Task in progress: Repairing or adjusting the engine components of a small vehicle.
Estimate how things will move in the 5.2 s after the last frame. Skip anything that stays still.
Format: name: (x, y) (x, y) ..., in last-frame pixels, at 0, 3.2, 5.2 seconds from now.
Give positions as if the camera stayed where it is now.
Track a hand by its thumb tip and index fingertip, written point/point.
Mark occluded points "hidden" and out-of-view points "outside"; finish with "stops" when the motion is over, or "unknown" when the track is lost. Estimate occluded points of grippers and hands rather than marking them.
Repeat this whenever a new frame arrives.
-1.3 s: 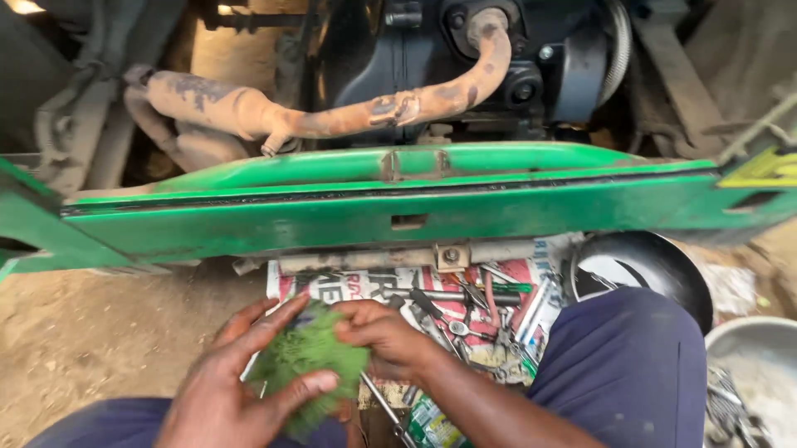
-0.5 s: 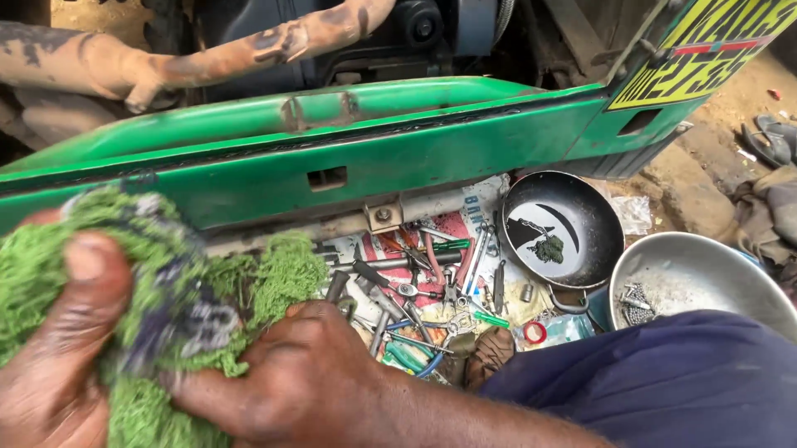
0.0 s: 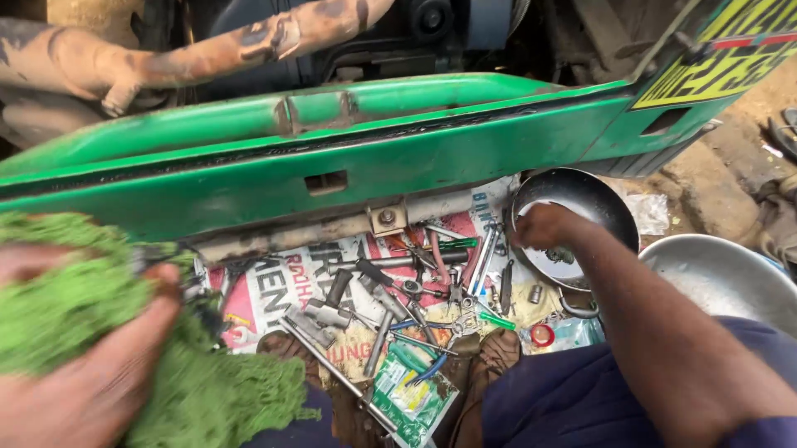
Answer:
green cleaning rag: (137, 342) (101, 309) hidden
ratchet wrench with black and red handle: (428, 291) (428, 266) outside
left hand: (169, 287)/(110, 255) (68, 253)/outside unknown
right hand: (512, 247)/(520, 248) (434, 294)/(444, 283) outside

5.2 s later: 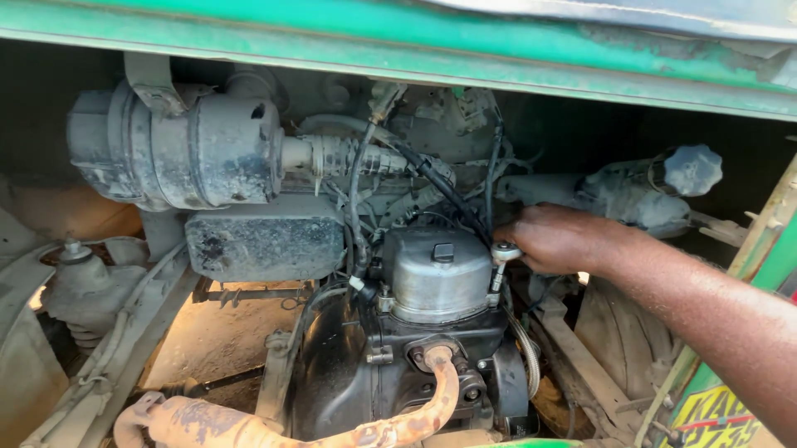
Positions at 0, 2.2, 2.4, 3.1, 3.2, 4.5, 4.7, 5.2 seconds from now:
ratchet wrench with black and red handle: (513, 250) (512, 254) (510, 254) (528, 241) (532, 242) (522, 252) (518, 257) (534, 263)
right hand: (518, 254)/(492, 247) (522, 261)/(490, 257) (512, 260)/(486, 255) (505, 261)/(501, 240) (508, 265)/(504, 241) (524, 262)/(504, 244) (528, 266)/(515, 252) (524, 257)/(518, 250)

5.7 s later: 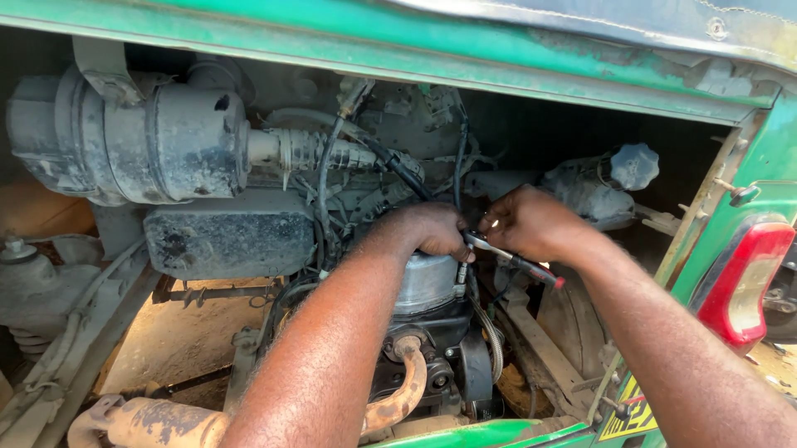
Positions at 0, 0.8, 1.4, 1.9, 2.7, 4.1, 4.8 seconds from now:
ratchet wrench with black and red handle: (516, 260) (477, 241) (470, 239) (471, 240) (477, 241) (311, 268) (253, 257)
left hand: (470, 264)/(462, 245) (468, 265)/(456, 245) (466, 266)/(455, 245) (466, 267)/(453, 248) (467, 269)/(454, 246) (302, 277)/(312, 263) (255, 270)/(260, 267)
right hand: (491, 239)/(487, 229) (476, 247)/(486, 243) (476, 244)/(484, 234) (478, 246)/(487, 233) (479, 245)/(476, 235) (492, 246)/(486, 234) (349, 209)/(351, 202)

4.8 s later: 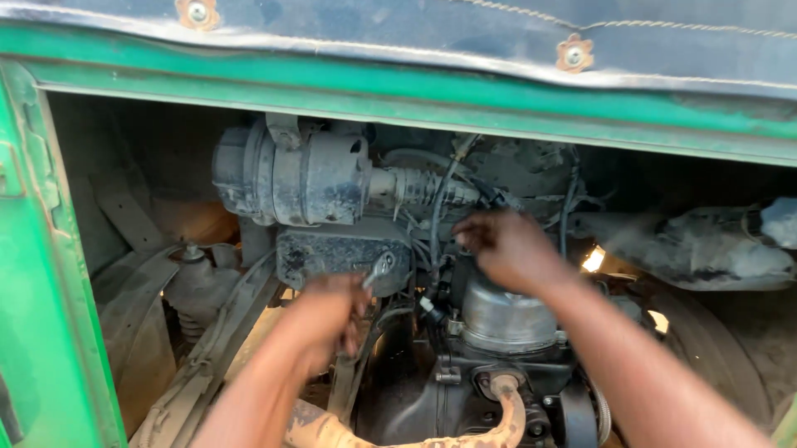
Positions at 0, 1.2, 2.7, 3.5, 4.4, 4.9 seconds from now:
ratchet wrench with black and red handle: (367, 283) (419, 249) (403, 243) stops
left hand: (369, 294)/(371, 291) (419, 254)/(425, 260) (389, 252)/(385, 259) (386, 247)/(390, 245) (392, 239)/(402, 225) (375, 241)/(388, 233)
right hand: (454, 245)/(454, 238) (442, 264)/(432, 245) (434, 249)/(437, 245) stops

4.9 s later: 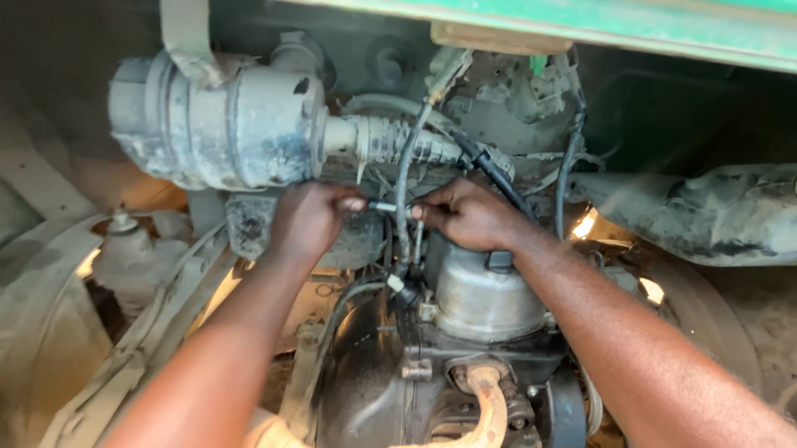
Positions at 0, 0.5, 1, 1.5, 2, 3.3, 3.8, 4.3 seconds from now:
ratchet wrench with black and red handle: (375, 205) (388, 215) (370, 210) (385, 217) (377, 213) (392, 197) hidden hidden
steel socket extension: (417, 241) (425, 242) (419, 246) (425, 242) (423, 244) (447, 222) hidden hidden
left hand: (346, 206)/(361, 197) (375, 225)/(379, 212) (362, 206)/(362, 193) (375, 227)/(373, 213) (362, 211)/(358, 200) (348, 214)/(335, 192) unknown
right hand: (416, 218)/(418, 214) (426, 213)/(415, 207) (413, 216)/(416, 217) (424, 215)/(413, 207) (422, 216)/(415, 207) (429, 201)/(426, 175) unknown

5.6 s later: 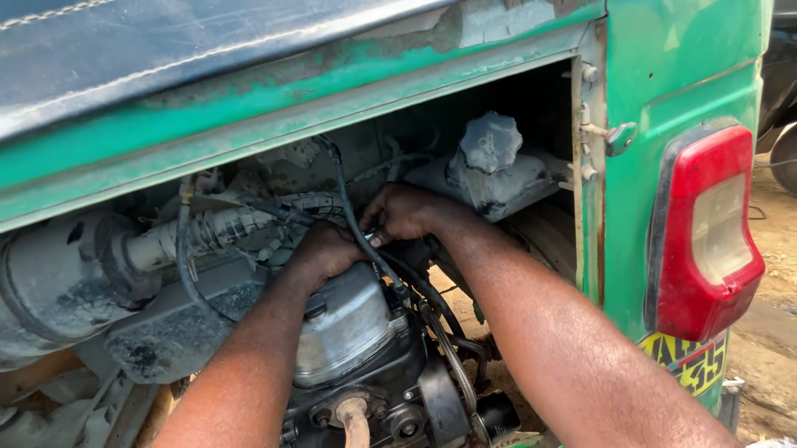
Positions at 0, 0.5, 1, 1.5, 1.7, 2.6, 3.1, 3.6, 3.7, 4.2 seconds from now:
ratchet wrench with black and red handle: (372, 235) (380, 240) (386, 242) (398, 243) (411, 238) (404, 240) (381, 239) (381, 238) (402, 239) (381, 239)

